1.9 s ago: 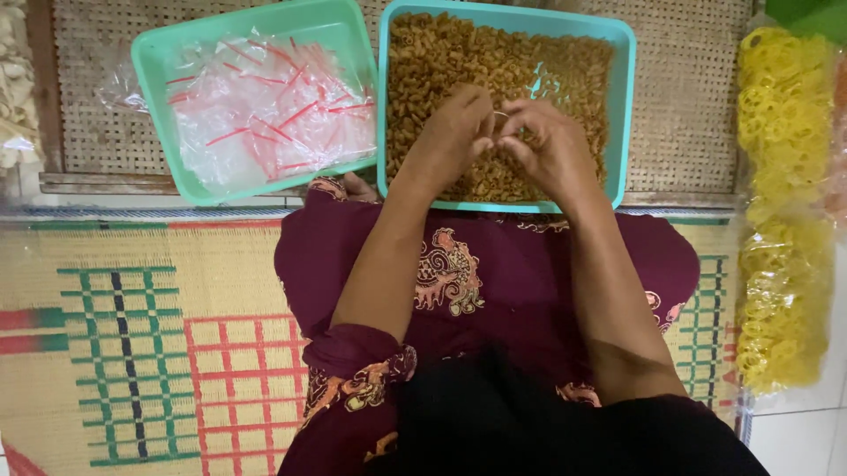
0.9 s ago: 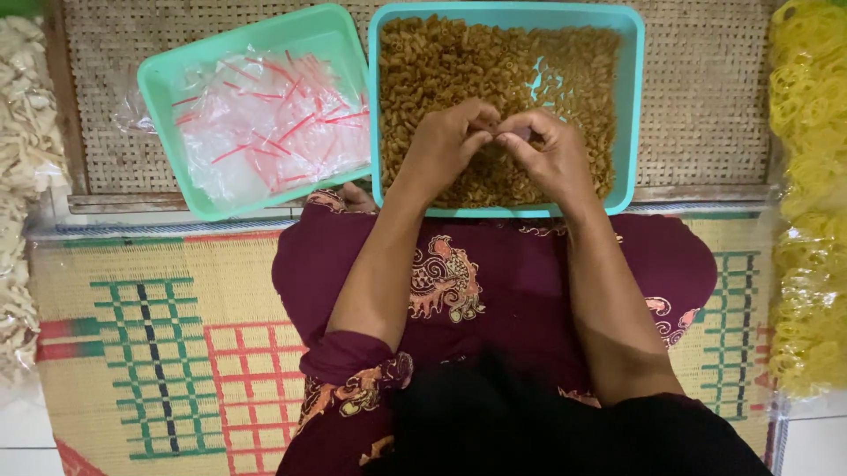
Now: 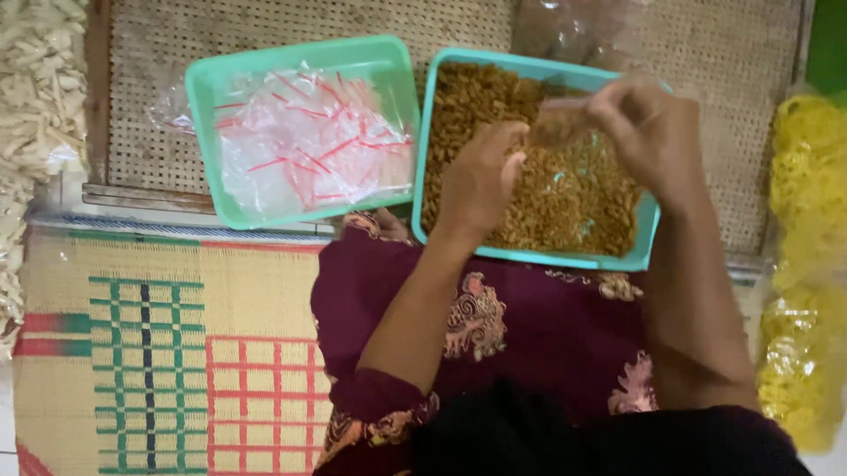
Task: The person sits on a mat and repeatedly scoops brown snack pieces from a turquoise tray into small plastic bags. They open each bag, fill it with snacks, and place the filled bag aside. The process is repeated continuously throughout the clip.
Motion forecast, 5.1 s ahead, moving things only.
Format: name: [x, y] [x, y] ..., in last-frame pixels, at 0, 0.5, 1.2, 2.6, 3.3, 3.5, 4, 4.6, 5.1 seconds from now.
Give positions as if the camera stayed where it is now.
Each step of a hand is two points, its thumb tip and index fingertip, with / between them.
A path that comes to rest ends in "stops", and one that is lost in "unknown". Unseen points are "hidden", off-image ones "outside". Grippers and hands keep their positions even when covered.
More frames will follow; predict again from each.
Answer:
small clear zip bag of brown snacks: [561, 123] outside outside hidden hidden hidden hidden hidden hidden
small clear zip bag: hidden hidden hidden hidden [341, 147] [369, 127] [550, 235] [591, 224] [581, 247]
left hand: [520, 159]/[524, 131] [521, 174]/[527, 159] [522, 172]/[531, 157] [344, 161]/[349, 146] [342, 155]/[351, 153] [381, 130]/[385, 115] [541, 228]/[550, 184] [593, 222]/[575, 218] [578, 240]/[564, 237]
right hand: [589, 101]/[592, 116] outside outside [682, 205]/[671, 202] [686, 209]/[674, 205] [688, 209]/[677, 202] [561, 225]/[555, 221] [605, 214]/[612, 197] [595, 257]/[593, 249]

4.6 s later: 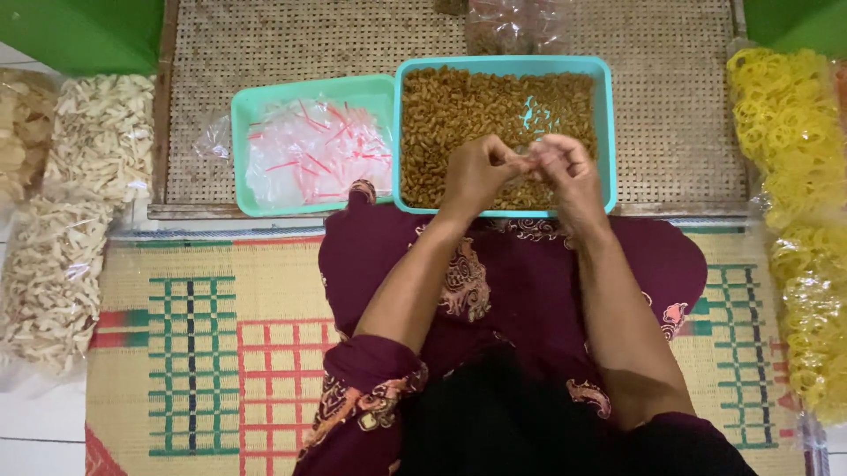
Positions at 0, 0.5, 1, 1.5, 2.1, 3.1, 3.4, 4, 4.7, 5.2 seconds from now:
small clear zip bag: [532, 164] [524, 181] [519, 177] [520, 148] [513, 167] [519, 119] [507, 81] [507, 100] stops
left hand: [530, 158]/[517, 161] [524, 178]/[512, 180] [507, 175]/[517, 151] [519, 141]/[513, 137] [504, 159]/[493, 149] [511, 114]/[507, 118] [490, 86]/[498, 89] [501, 98]/[496, 108] [498, 104]/[492, 110] [496, 106]/[492, 112]
right hand: [543, 153]/[546, 139] [534, 184]/[529, 176] [525, 176]/[527, 170] [518, 144]/[520, 143] [514, 146]/[516, 147] [529, 116]/[528, 109] [506, 152]/[501, 131] [500, 170]/[497, 171] [541, 125]/[538, 106] [499, 181]/[490, 172]

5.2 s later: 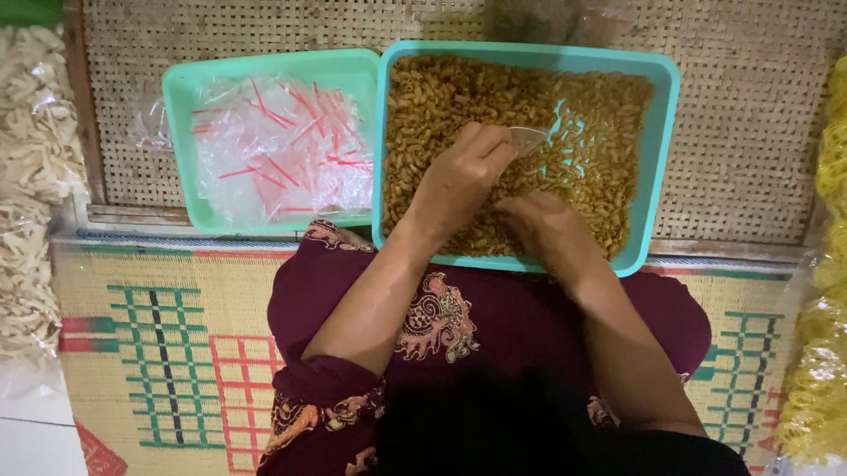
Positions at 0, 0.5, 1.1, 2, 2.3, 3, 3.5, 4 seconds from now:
small clear zip bag: [525, 143] [525, 151] [520, 140] [517, 140] [518, 141] [519, 141] [512, 129] [507, 129]
left hand: [513, 148]/[506, 158] [514, 152]/[509, 168] [504, 142]/[503, 154] [502, 145]/[496, 158] [504, 149]/[500, 157] [501, 150]/[497, 160] [500, 139]/[492, 152] [502, 138]/[486, 150]
right hand: [507, 217]/[497, 206] [545, 148]/[540, 126] [536, 153]/[532, 139] [574, 162]/[579, 133] [547, 204]/[549, 176] [540, 182]/[534, 173] [553, 151]/[548, 135] [462, 223]/[466, 221]

